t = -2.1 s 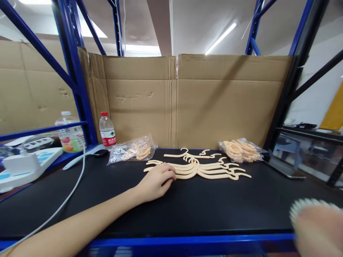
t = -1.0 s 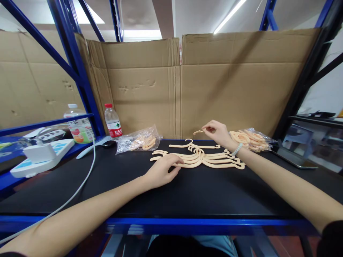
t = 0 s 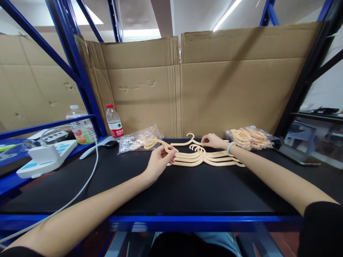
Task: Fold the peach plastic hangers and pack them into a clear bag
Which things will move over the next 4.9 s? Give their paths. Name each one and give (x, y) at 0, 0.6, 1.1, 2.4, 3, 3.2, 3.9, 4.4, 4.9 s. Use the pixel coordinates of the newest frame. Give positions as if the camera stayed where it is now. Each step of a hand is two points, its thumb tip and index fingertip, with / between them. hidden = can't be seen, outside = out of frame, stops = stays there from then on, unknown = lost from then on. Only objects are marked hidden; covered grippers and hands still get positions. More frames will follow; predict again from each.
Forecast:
peach folding plastic hanger: (192, 141) (206, 138) (205, 138) (204, 141) (198, 137) (200, 134) (203, 157) (206, 162) (204, 163)
peach hanger end piece: (163, 143) (158, 138) (161, 137) (161, 138) (153, 139) (153, 143) (161, 167) (155, 169) (155, 165)
left hand: (178, 151)/(175, 152) (171, 146)/(168, 148) (171, 148)/(168, 150) (171, 149)/(166, 152) (168, 147)/(164, 147) (167, 146)/(164, 146) (185, 190)/(190, 195) (184, 180)/(188, 180) (186, 174)/(186, 159)
right hand: (201, 145)/(202, 145) (216, 143)/(211, 141) (215, 144)/(211, 142) (213, 145)/(208, 144) (211, 147)/(206, 145) (212, 145)/(208, 144) (218, 160)/(219, 163) (223, 169)/(222, 170) (202, 167)/(206, 151)

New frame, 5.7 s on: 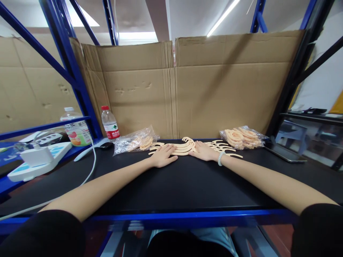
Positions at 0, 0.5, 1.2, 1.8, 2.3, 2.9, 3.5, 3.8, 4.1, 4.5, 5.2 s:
right hand: (189, 152)/(193, 146) (194, 145)/(196, 138) (226, 139)/(225, 142) (233, 141)/(234, 145) (232, 150)/(233, 150) (232, 154)/(230, 153) (230, 156)/(229, 154) (227, 156)/(228, 154) stops

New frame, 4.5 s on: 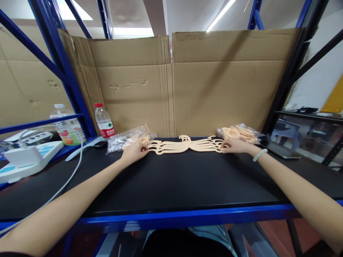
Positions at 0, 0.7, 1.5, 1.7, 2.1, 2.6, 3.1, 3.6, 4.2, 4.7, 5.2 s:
peach folding plastic hanger: (189, 147) (189, 147) (182, 145) (181, 145) (180, 143) (182, 144) (185, 145) (187, 160) (184, 159) (185, 159) (182, 170)
peach hanger end piece: (155, 151) (156, 151) (158, 144) (164, 145) hidden hidden hidden hidden hidden hidden hidden
left hand: (148, 151)/(147, 152) (150, 149)/(149, 150) (165, 151)/(166, 146) (166, 158)/(167, 143) (165, 156)/(170, 151) (166, 155)/(170, 150) (166, 151)/(163, 147) (172, 151)/(168, 154) (177, 152)/(175, 150) (180, 152)/(179, 149) (180, 157)/(178, 150)
right hand: (222, 152)/(222, 151) (221, 153)/(223, 151) (213, 152)/(218, 152) (214, 152)/(217, 153) (214, 145)/(214, 146) (201, 157)/(196, 137) (203, 147)/(200, 141) (200, 143)/(198, 146) (187, 158)/(183, 155) (187, 159)/(181, 150) (184, 165)/(180, 152)

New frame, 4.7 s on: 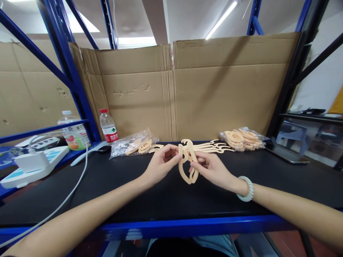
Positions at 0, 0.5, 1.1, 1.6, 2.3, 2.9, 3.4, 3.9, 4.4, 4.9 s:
peach folding plastic hanger: (188, 164) (185, 176) (184, 180) (184, 178) (184, 176) (184, 171) stops
left hand: (183, 157)/(182, 154) (183, 162)/(181, 155) (174, 177)/(186, 174) (175, 177)/(187, 172) (175, 175)/(187, 170) (177, 171)/(187, 164) (171, 166)/(178, 161) (162, 159)/(166, 155) (167, 158)/(166, 158) (169, 159)/(168, 156)
right hand: (190, 164)/(184, 155) (187, 171)/(183, 157) (193, 178)/(186, 177) (194, 178)/(184, 174) (193, 178)/(183, 172) (193, 173)/(184, 169) (208, 153)/(203, 151) (218, 150)/(214, 150) (212, 153)/(212, 154) (214, 147)/(214, 148)

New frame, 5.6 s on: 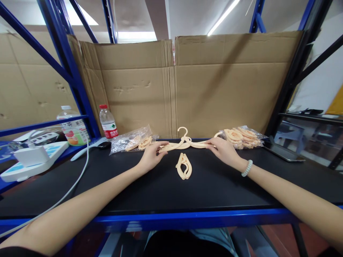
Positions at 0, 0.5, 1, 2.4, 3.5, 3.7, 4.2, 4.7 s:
peach folding plastic hanger: (185, 141) (187, 141) (186, 141) (186, 153) (190, 157) (189, 159) (188, 167) (191, 175)
left hand: (167, 152)/(169, 144) (166, 153)/(170, 146) (168, 153)/(170, 146) (176, 153)/(174, 145) (181, 156)/(178, 152) (179, 153)/(177, 152) (180, 155)/(179, 149) (185, 160)/(184, 153)
right hand: (207, 146)/(206, 145) (210, 144)/(207, 144) (211, 143)/(207, 139) (197, 153)/(191, 147) (196, 157)/(191, 152) (194, 159)/(188, 154) (192, 165)/(185, 160) (191, 169)/(181, 161)

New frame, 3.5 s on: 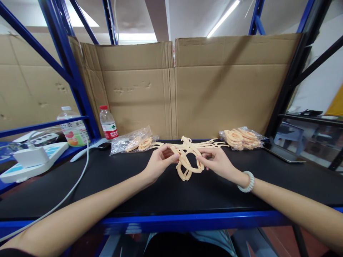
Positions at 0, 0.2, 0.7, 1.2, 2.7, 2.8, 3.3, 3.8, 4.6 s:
peach folding plastic hanger: (184, 171) (184, 171) (184, 171) (184, 171) (181, 161) (181, 162) stops
peach folding plastic hanger: (190, 158) (190, 161) (189, 168) (192, 176) (197, 165) stops
left hand: (181, 157)/(178, 153) (180, 154)/(178, 153) (181, 156)/(179, 150) (185, 161)/(184, 154) (188, 189)/(194, 166) (186, 181)/(192, 163) (169, 166)/(175, 163) stops
right hand: (196, 158)/(191, 153) (195, 160)/(188, 155) (192, 166)/(185, 161) (192, 171)/(181, 163) (199, 159)/(195, 159) (201, 156)/(198, 158) (208, 159)/(205, 157) stops

